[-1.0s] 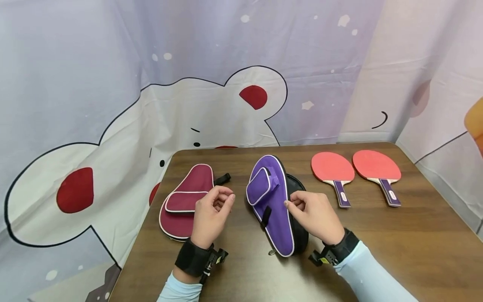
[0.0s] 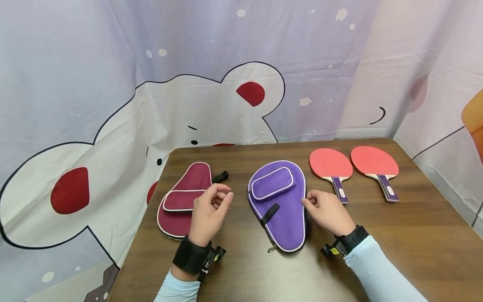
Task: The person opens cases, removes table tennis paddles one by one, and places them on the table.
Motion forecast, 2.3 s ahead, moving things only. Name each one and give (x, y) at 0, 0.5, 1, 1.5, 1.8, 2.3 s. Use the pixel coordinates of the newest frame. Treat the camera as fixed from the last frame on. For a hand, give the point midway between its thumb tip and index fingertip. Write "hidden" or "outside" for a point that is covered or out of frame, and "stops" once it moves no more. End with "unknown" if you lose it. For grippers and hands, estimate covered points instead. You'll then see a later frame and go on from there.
left hand: (234, 194) (234, 194) (233, 194) (230, 191) (209, 192) (186, 201)

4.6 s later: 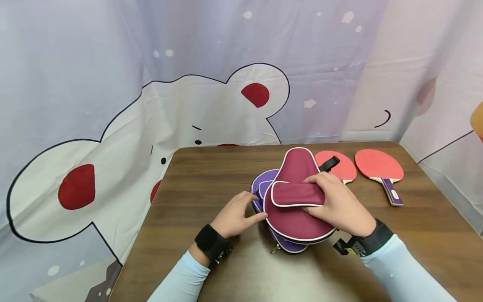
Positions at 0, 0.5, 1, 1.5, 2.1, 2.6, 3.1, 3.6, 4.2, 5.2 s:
purple paddle case: (266, 195) (259, 207) (191, 209) stops
maroon paddle case: (299, 198) (301, 197) (291, 197) (281, 191) (277, 189) stops
left hand: (265, 209) (258, 224) (183, 228) (204, 210) (274, 188) (272, 190) (269, 191) stops
right hand: (306, 196) (309, 195) (299, 194) (288, 188) (286, 185) (309, 209) (310, 206) (310, 209) (310, 211) (308, 221)

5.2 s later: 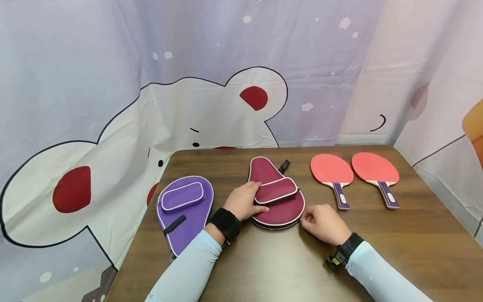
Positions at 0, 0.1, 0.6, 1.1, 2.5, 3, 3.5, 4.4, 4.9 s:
maroon paddle case: (274, 194) (274, 194) (274, 194) (273, 194) (266, 197) (266, 193) (266, 191) (264, 199) (266, 202)
left hand: (266, 197) (267, 197) (267, 198) (268, 200) (256, 205) (259, 203) (261, 204) (258, 210) (260, 192)
right hand: (306, 223) (305, 224) (296, 229) (287, 233) (307, 206) (304, 209) (293, 212) (293, 209) (297, 202)

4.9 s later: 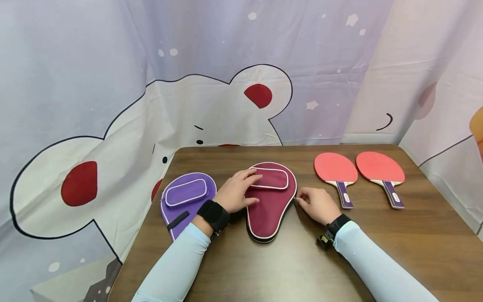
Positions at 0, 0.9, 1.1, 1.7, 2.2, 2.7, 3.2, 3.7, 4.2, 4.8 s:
left hand: (262, 190) (263, 181) (264, 182) (263, 183) (261, 184) (257, 183) stops
right hand: (300, 201) (300, 205) (300, 207) (297, 210) (296, 211) (296, 214) (296, 220) (296, 229) (295, 237) (283, 250)

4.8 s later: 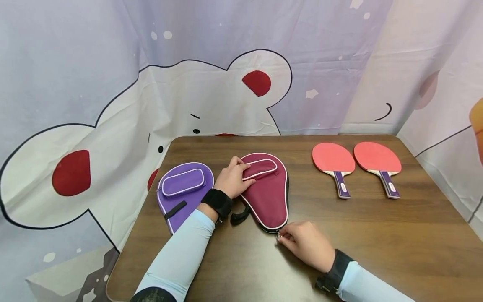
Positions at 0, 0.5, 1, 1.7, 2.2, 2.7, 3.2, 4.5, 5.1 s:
maroon paddle case: (265, 190) (264, 189) (263, 189) (255, 190) (244, 197) stops
dark red paddle: hidden hidden hidden (267, 176) (265, 179) (265, 179) (298, 184) (377, 196) (379, 199)
left hand: (255, 172) (254, 172) (253, 174) (251, 188) (217, 198) (218, 200) (220, 201) (224, 197) (223, 198)
right hand: (280, 240) (264, 237) (294, 192) (256, 199) (273, 205) (276, 206) (314, 213) (391, 227) (394, 231)

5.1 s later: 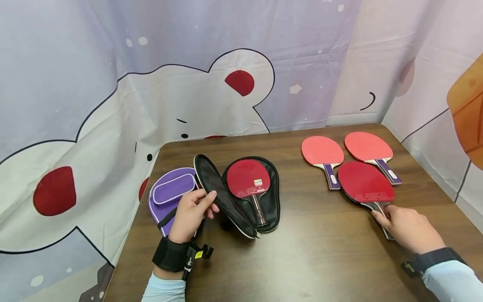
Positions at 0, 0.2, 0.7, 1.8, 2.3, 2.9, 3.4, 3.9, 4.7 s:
dark red paddle with white sticker: (250, 185) (250, 185) (250, 185) (250, 185) (250, 185) (249, 185) (275, 182) (298, 187) (303, 189)
right hand: (385, 219) (384, 219) (384, 218) (365, 204) (271, 212) (264, 211) (291, 213) (311, 218) (316, 221)

